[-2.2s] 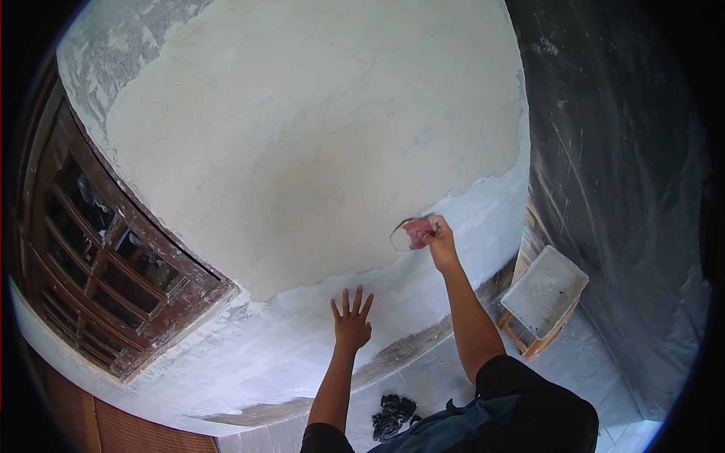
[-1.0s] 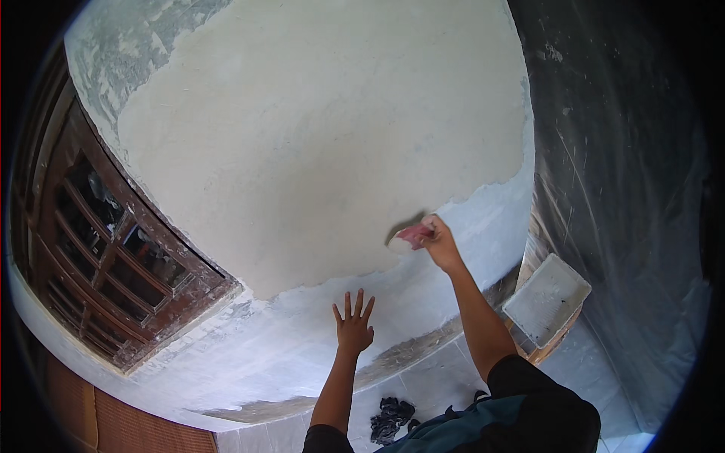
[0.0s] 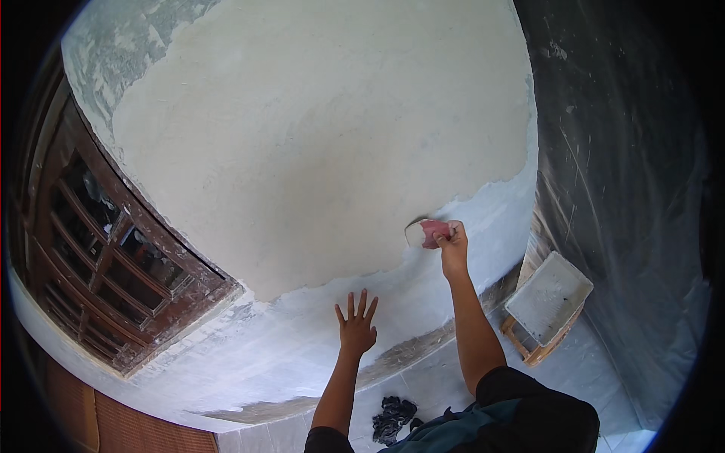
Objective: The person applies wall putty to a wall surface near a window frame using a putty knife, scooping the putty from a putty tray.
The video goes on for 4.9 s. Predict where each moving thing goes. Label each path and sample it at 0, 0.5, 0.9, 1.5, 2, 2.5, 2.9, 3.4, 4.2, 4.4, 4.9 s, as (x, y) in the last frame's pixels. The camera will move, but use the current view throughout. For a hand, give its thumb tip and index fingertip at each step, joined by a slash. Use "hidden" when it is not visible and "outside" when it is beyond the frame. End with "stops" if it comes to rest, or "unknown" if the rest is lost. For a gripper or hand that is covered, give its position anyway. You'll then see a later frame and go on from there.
red-handled wide brush: (432, 233) (420, 233) (431, 231) (429, 230) (437, 233) (461, 278) (490, 310) (524, 329) (578, 290) (571, 288) (566, 293)
right hand: (432, 235)/(439, 226) (427, 234)/(433, 225) (431, 234)/(438, 224) (433, 231)/(439, 220) (437, 236)/(444, 226) (467, 279)/(470, 275) (493, 311)/(495, 304) (527, 332)/(529, 324) (582, 291)/(581, 287) (576, 289)/(573, 287) (572, 294)/(568, 292)

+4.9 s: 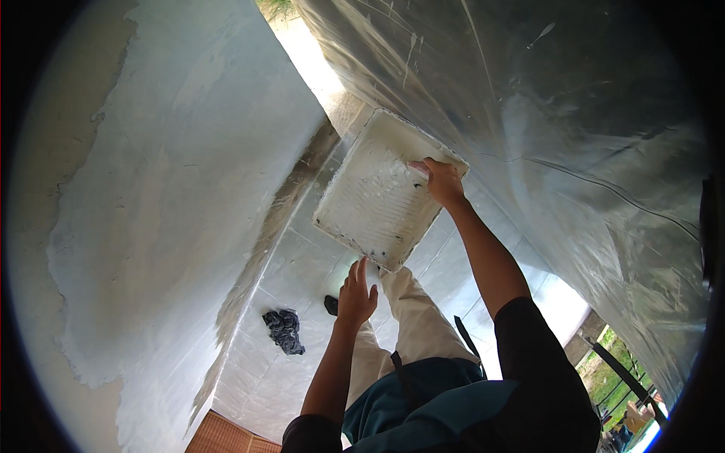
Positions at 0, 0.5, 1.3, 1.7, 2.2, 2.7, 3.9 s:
red-handled wide brush: (420, 170) (423, 167) (429, 164) (426, 169) (436, 175) (408, 198) (311, 237)
left hand: (374, 289)/(362, 258) (369, 290)/(356, 261) (358, 300)/(343, 274) (359, 298)/(346, 272) (359, 302)/(344, 277) (345, 312)/(332, 288) (287, 313)/(264, 293)
right hand: (432, 171)/(425, 167) (427, 168)/(425, 162) (425, 158)/(430, 157) (421, 164)/(430, 164) (431, 170)/(441, 173) (402, 195)/(413, 193) (319, 242)/(313, 220)

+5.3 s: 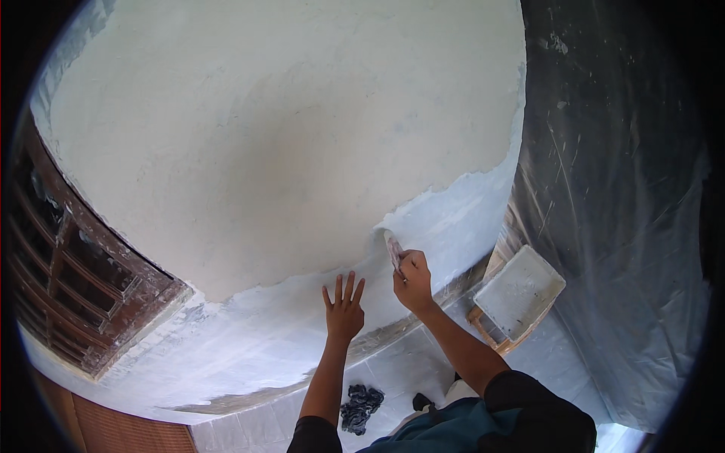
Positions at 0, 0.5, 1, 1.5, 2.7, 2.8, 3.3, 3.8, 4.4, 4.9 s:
red-handled wide brush: (394, 253) (378, 245) (395, 243) (402, 234) (398, 220) (416, 211) (405, 220) (419, 217) (401, 220) (416, 216)
right hand: (397, 271)/(401, 268) (373, 268)/(372, 263) (390, 262)/(391, 260) (414, 236)/(412, 223) (405, 225)/(405, 213) (421, 213)/(424, 202) (410, 222)/(411, 210) (422, 220)/(425, 208) (408, 223)/(411, 212) (416, 216)/(419, 206)

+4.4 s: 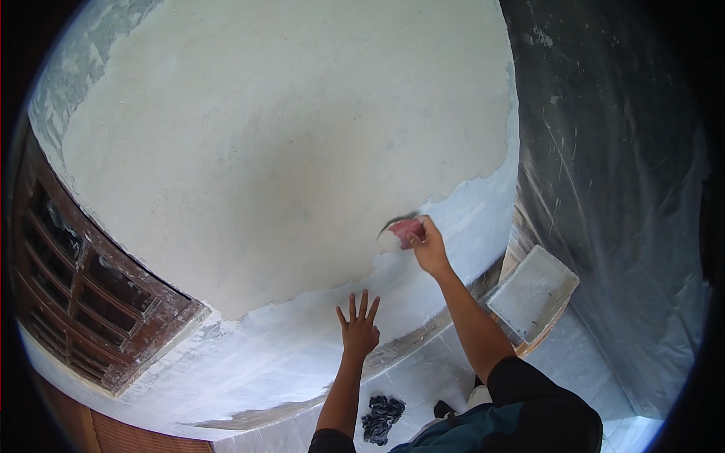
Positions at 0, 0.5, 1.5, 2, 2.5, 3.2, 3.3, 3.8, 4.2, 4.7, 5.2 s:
red-handled wide brush: (406, 232) (420, 227) (442, 238) (517, 270) (557, 287) (555, 286) (553, 288) (559, 290) (555, 300) (533, 310) (493, 289)
left hand: (372, 328)/(378, 296) (374, 329)/(379, 298) (401, 332)/(407, 302) (474, 330)/(478, 306) (504, 337)/(505, 320) (517, 342)/(521, 326) (517, 344)/(521, 328) (510, 352)/(512, 335) (506, 355)/(507, 339) (493, 358)/(492, 343) (456, 333)/(453, 312)
right hand: (413, 235)/(415, 223) (420, 228)/(422, 217) (448, 237)/(450, 231) (522, 270)/(524, 264) (560, 287)/(562, 281) (559, 287)/(556, 284) (558, 289)/(555, 287) (558, 293)/(557, 288) (556, 296)/(557, 297) (534, 308)/(535, 305) (498, 288)/(498, 280)

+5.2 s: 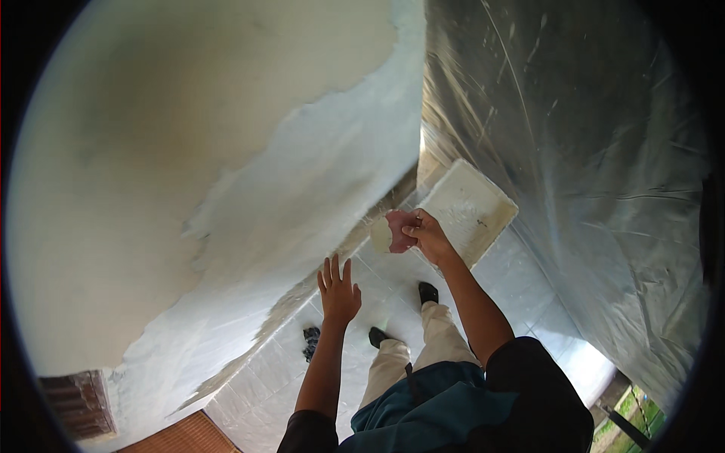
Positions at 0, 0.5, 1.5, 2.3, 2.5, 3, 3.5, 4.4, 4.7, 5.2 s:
red-handled wide brush: (397, 231) (301, 250) (257, 206) (301, 209) (254, 236) (206, 213) (185, 208) (187, 191) (207, 167) (212, 190)
left hand: (355, 287)/(347, 261) (291, 290)/(278, 264) (250, 297)/(242, 271) (269, 287)/(261, 260) (280, 270)/(276, 241) (278, 262)/(273, 228) unknown
right hand: (403, 229)/(403, 218) (307, 258)/(314, 252) (267, 234)/(266, 236) (312, 230)/(309, 229) (279, 238)/(270, 244) (226, 200)/(202, 209) (205, 197)/(179, 203) (206, 179)/(179, 178) (228, 156)/(205, 151) (234, 172)/(211, 165)

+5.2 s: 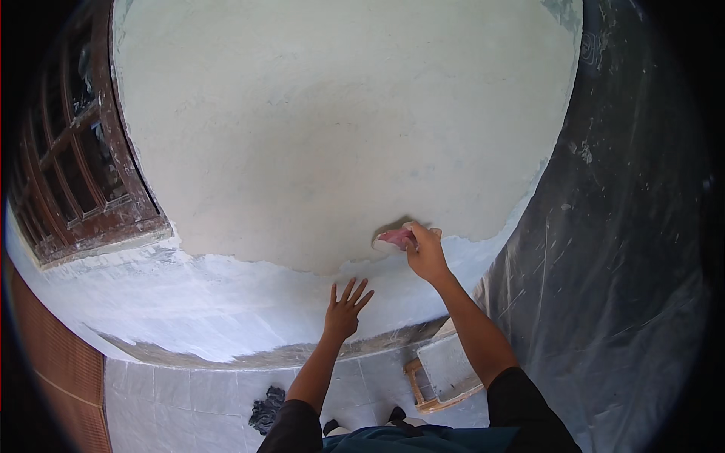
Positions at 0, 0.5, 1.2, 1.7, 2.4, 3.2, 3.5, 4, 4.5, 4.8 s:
red-handled wide brush: (394, 238) (416, 238) (405, 240) (422, 235) (410, 241) (425, 236) (425, 236) (412, 238) (412, 239) (411, 244)
right hand: (411, 239)/(410, 227) (426, 241)/(429, 231) (416, 245)/(416, 235) (428, 238)/(431, 229) (421, 243)/(424, 234) (432, 240)/(435, 229) (432, 240)/(434, 229) (421, 240)/(423, 231) stops

